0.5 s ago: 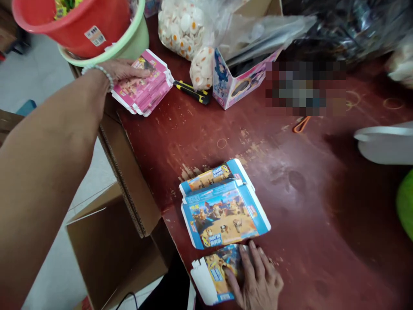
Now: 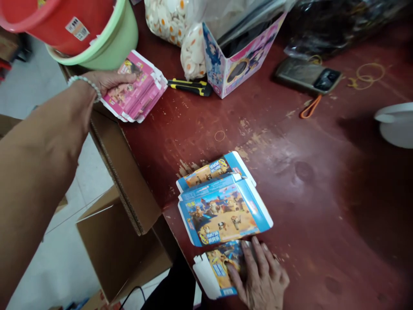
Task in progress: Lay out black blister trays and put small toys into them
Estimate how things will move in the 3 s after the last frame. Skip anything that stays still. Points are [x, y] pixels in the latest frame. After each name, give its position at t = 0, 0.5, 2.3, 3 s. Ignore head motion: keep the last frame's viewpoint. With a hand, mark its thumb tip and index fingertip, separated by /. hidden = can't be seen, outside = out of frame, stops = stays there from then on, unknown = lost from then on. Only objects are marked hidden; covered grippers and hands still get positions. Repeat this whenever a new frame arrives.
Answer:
stack of large blue flat boxes: [221, 202] [221, 202] [216, 204] [215, 215]
stack of large pink flat boxes: [134, 87] hidden [181, 145] hidden
yellow and black utility knife: [190, 86] hidden [204, 113] [204, 113]
right hand: [232, 259]/[246, 242] [230, 258]/[244, 241] [216, 166]/[220, 165] [255, 284]/[289, 258]

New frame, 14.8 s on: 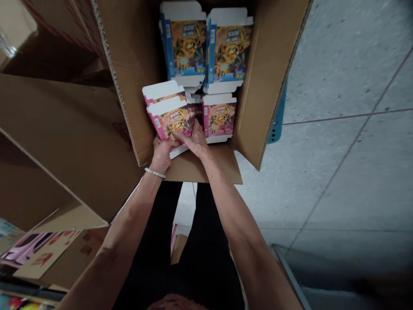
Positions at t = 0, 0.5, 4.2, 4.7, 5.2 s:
bundle of small pink flat boxes: [169, 119] [162, 117] [176, 109] stops
right hand: [171, 132]/[192, 116] [169, 133]/[192, 120] [173, 124]/[193, 113] [188, 105]/[185, 107] [187, 112]/[185, 110]

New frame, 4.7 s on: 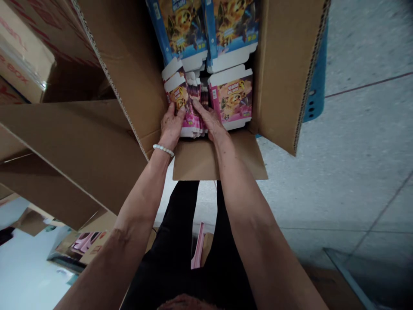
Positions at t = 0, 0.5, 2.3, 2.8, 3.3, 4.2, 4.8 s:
bundle of small pink flat boxes: [181, 103] [181, 103] hidden [131, 187] [130, 184] [151, 174] [162, 159]
second bundle of small pink flat boxes: hidden hidden hidden [179, 168] [180, 169] [176, 193] [216, 180]

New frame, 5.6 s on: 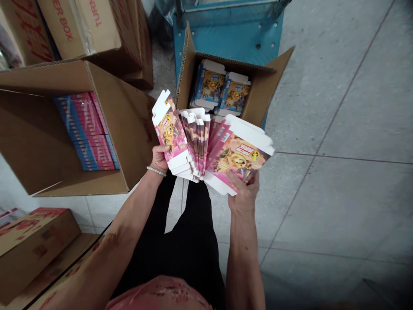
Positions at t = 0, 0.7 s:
bundle of small pink flat boxes: [179, 139] [216, 259]
second bundle of small pink flat boxes: [237, 157] [282, 180]
left hand: [171, 147]/[175, 130] [190, 282]/[214, 267]
right hand: [225, 170]/[243, 161] [257, 196]/[291, 190]

